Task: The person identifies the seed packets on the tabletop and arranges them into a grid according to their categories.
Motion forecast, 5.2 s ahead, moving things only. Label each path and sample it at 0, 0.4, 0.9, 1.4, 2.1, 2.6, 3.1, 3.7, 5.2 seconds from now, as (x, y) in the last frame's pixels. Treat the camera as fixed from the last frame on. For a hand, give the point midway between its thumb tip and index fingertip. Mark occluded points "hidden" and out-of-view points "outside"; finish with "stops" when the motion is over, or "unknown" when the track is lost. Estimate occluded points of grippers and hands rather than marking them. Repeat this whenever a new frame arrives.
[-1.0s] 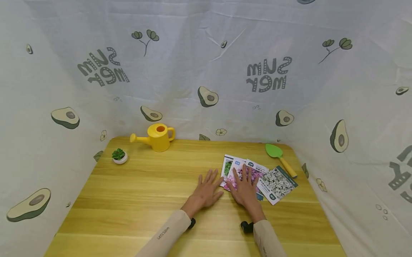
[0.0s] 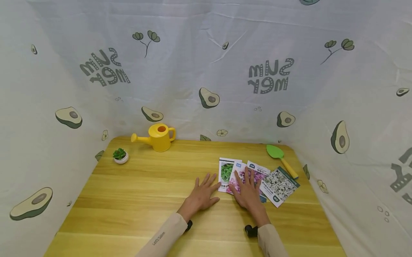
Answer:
green leafy plant seed packet: (228, 174) (222, 177) (218, 178) (216, 180) (213, 182) (208, 185) (204, 188) (200, 192) (194, 198)
left hand: (228, 192) (223, 192) (221, 189) (221, 189) (216, 193) (212, 195) (207, 199) (204, 203) (197, 215)

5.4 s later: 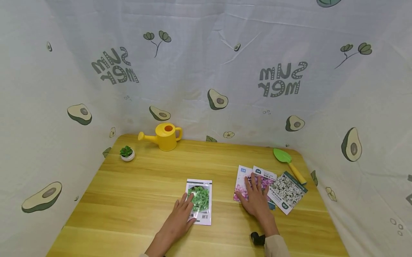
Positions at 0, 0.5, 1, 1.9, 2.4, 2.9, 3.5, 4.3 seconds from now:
pale pink blossom seed packet: (247, 185) (247, 185) (247, 185) (246, 186) (246, 186) (245, 187) (243, 187) (240, 190)

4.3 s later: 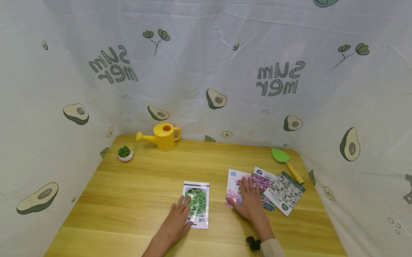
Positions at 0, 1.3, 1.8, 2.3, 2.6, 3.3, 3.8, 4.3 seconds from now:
pale pink blossom seed packet: (239, 189) hidden (235, 193) (234, 195) (233, 197) (230, 201) (229, 204) hidden

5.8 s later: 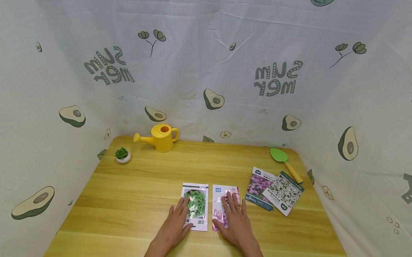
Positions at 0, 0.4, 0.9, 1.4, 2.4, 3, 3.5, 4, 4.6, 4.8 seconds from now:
left hand: (198, 218) (200, 216) (213, 210) (239, 211) (268, 218) (267, 217) (265, 212) (263, 207) (258, 203) (257, 201)
right hand: (225, 210) (228, 206) (251, 197) (275, 202) unknown

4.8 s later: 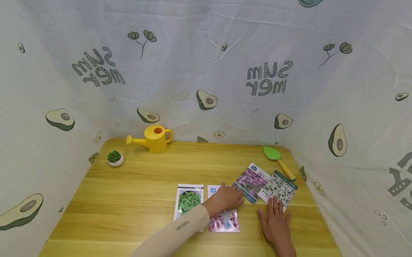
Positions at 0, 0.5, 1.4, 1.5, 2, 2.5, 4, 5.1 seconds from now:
purple flower seed packet: (252, 182) (251, 181) (248, 177) (247, 177) (245, 175) (244, 174) (231, 169) (224, 166)
left hand: (251, 200) (250, 198) (247, 193) (246, 193) (245, 191) (244, 189) (232, 184) (225, 183)

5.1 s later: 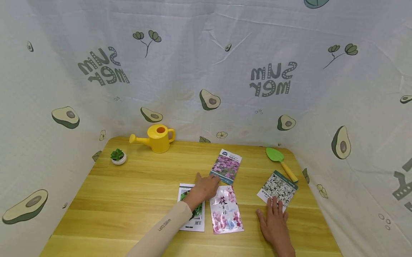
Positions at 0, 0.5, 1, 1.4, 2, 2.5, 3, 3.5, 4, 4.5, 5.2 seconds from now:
purple flower seed packet: (226, 166) (221, 165) (216, 164) (214, 163) (209, 163) (207, 162) (205, 162) (203, 163) (200, 163) (198, 164) (196, 165)
left hand: (227, 183) (222, 183) (218, 182) (215, 180) (210, 180) (209, 179) (206, 179) (205, 181) (204, 183) (203, 184) (202, 185)

